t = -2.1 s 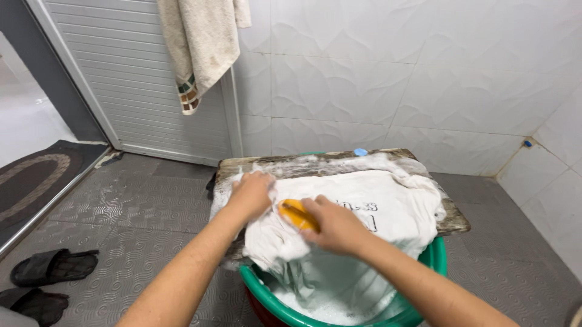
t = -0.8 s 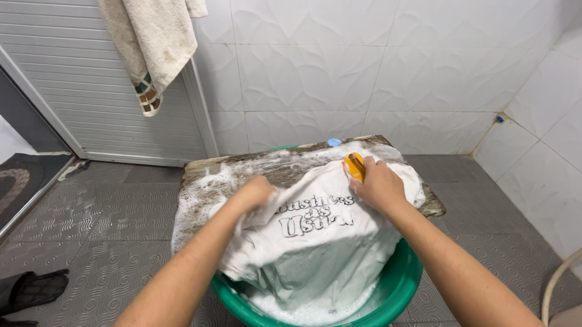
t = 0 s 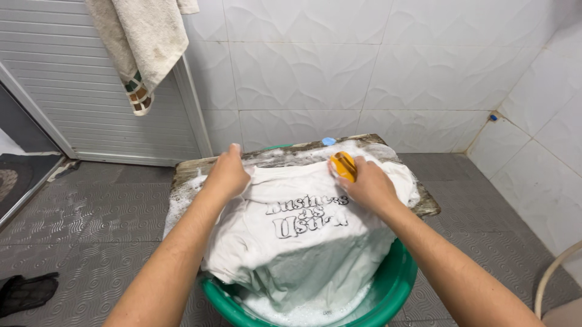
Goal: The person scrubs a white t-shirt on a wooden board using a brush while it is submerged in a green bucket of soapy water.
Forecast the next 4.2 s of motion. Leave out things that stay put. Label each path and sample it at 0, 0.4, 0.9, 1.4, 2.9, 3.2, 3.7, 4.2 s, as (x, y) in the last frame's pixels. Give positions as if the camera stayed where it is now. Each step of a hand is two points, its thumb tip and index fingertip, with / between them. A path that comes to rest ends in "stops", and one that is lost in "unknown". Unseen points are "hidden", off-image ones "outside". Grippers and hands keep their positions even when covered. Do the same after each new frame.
white printed t-shirt: (309, 227) (309, 229) (307, 230) (311, 232) (298, 241) (300, 238) (303, 239) (301, 234)
orange scrub brush: (346, 168) (320, 168) (331, 166) (351, 187) (250, 215) (243, 227) (339, 205) (377, 191)
left hand: (248, 166)/(239, 157) (233, 197)/(239, 183) (221, 194)/(215, 192) (237, 257)/(211, 262) (167, 238)/(175, 243) (170, 239)/(177, 250) (225, 258)/(218, 259) (207, 200)/(212, 189)
right hand: (340, 181)/(355, 166) (319, 178)/(322, 161) (321, 180)/(327, 163) (338, 196)/(349, 181) (249, 226)/(258, 203) (259, 230)/(259, 208) (340, 208)/(343, 185) (369, 200)/(392, 186)

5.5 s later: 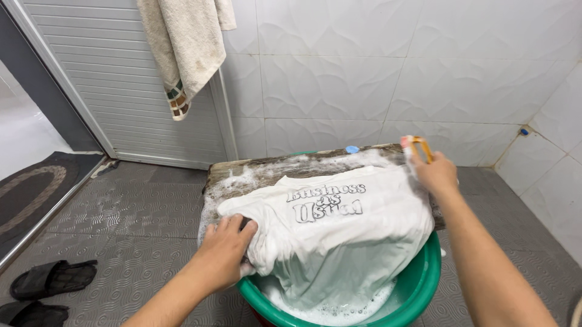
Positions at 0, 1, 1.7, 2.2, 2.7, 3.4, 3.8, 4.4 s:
white printed t-shirt: (327, 225) (336, 214) (331, 224) (319, 205) (338, 202) (346, 238) (337, 219) (339, 211)
orange scrub brush: (419, 152) (428, 147) (392, 151) stops
left hand: (250, 270)/(257, 226) (278, 214)/(273, 220) (241, 204)/(273, 211) (243, 167)/(251, 167) (199, 142)/(216, 142) (256, 213)/(259, 229) (229, 169)/(225, 176) (228, 152)/(242, 151)
right hand: (411, 159)/(423, 167) (418, 158)/(436, 159) (410, 171)/(433, 172) (424, 172)/(417, 176) (496, 136)/(493, 140) (455, 190)/(449, 166) (469, 173)/(472, 142) (461, 176)/(463, 158)

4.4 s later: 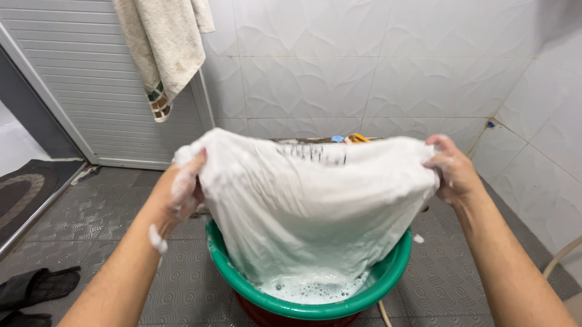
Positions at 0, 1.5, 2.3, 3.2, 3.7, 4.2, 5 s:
white printed t-shirt: (314, 200) (309, 217) (301, 213) (313, 212) (312, 215) (301, 217) (301, 216)
orange scrub brush: (359, 139) (359, 139) (346, 136) (309, 271) (276, 178) (321, 167) (331, 176)
left hand: (204, 147)/(218, 147) (217, 165)/(214, 159) (232, 183)/(227, 182) (230, 185)/(230, 188) (225, 193)/(219, 182) (217, 198)/(218, 189) (272, 175)/(273, 168)
right hand: (424, 163)/(426, 146) (392, 171)/(401, 163) (355, 149)/(365, 141) (317, 279)/(313, 276) (292, 195)/(292, 182) (317, 184)/(324, 170) (333, 188)/(341, 179)

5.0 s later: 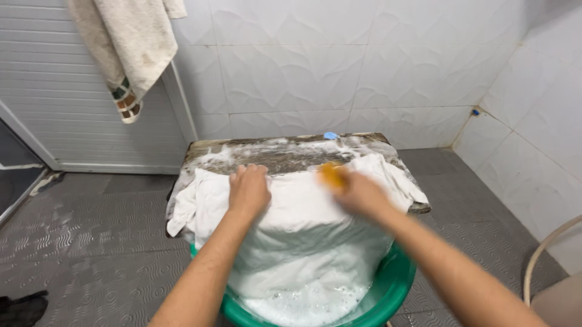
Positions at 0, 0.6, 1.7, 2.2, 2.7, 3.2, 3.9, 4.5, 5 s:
white printed t-shirt: (300, 223) (304, 221) (300, 220) (306, 212) (299, 216) (303, 220) (302, 215) stops
orange scrub brush: (334, 179) (382, 162) (306, 199) (306, 199) (284, 192) (294, 199) (360, 155) (316, 179) (305, 184)
left hand: (266, 179)/(265, 170) (285, 198)/(282, 179) (262, 175)/(261, 173) (261, 163)/(253, 165) (263, 187)/(266, 180) (276, 198)/(271, 176) stops
right hand: (334, 191)/(340, 180) (367, 179)/(376, 168) (371, 165)/(377, 149) (384, 136)/(388, 128) (284, 207)/(291, 179) (307, 208)/(309, 186) (348, 165)/(360, 149) (318, 192)/(322, 179) (307, 198)/(312, 183)

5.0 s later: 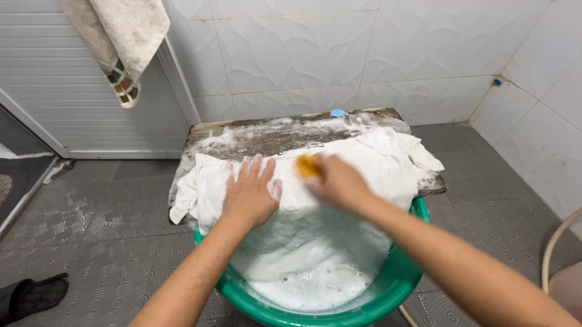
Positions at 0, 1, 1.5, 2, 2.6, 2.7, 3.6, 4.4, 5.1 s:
orange scrub brush: (309, 167) (303, 171) (331, 152) (357, 143) (368, 151) (329, 186) (325, 171) (341, 147) (347, 145)
left hand: (278, 183)/(270, 159) (277, 183)/(270, 159) (276, 188)/(276, 163) (277, 187)/(281, 172) (292, 185)/(294, 162) (292, 186)/(295, 161) (292, 184)/(295, 160) (289, 183)/(289, 157) (287, 182)/(284, 158)
right hand: (312, 183)/(317, 166) (302, 187)/(306, 165) (329, 167)/(330, 150) (352, 161)/(361, 147) (366, 166)/(374, 148) (335, 197)/(340, 172) (333, 183)/(337, 162) (340, 160)/(348, 144) (346, 160)/(351, 151)

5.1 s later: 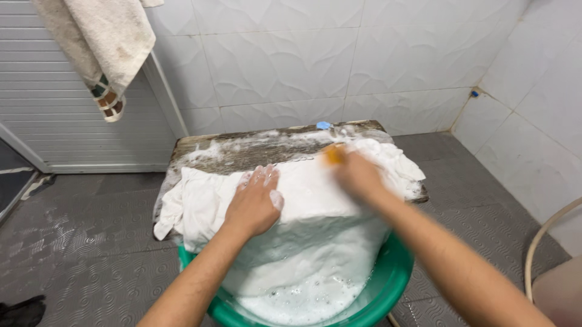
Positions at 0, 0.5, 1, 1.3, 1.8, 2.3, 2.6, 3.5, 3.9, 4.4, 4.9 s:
orange scrub brush: (335, 157) (370, 159) (393, 156) (318, 195) (319, 180) (345, 156) (299, 182) (281, 185) (280, 196) (291, 198) (308, 192)
left hand: (276, 194)/(274, 170) (278, 196)/(274, 171) (277, 196)/(274, 171) (278, 195)/(275, 171) (276, 196)/(274, 171) (277, 194)/(274, 171) (275, 193)/(273, 171) (265, 191)/(262, 171) stops
right hand: (334, 172)/(339, 162) (367, 172)/(373, 156) (382, 171)/(394, 156) (322, 212)/(324, 186) (326, 195)/(326, 175) (344, 169)/(348, 162) (307, 191)/(313, 172) (287, 194)/(292, 174) (286, 207)/(294, 188) (298, 209)/(303, 186) (313, 207)/(314, 183)

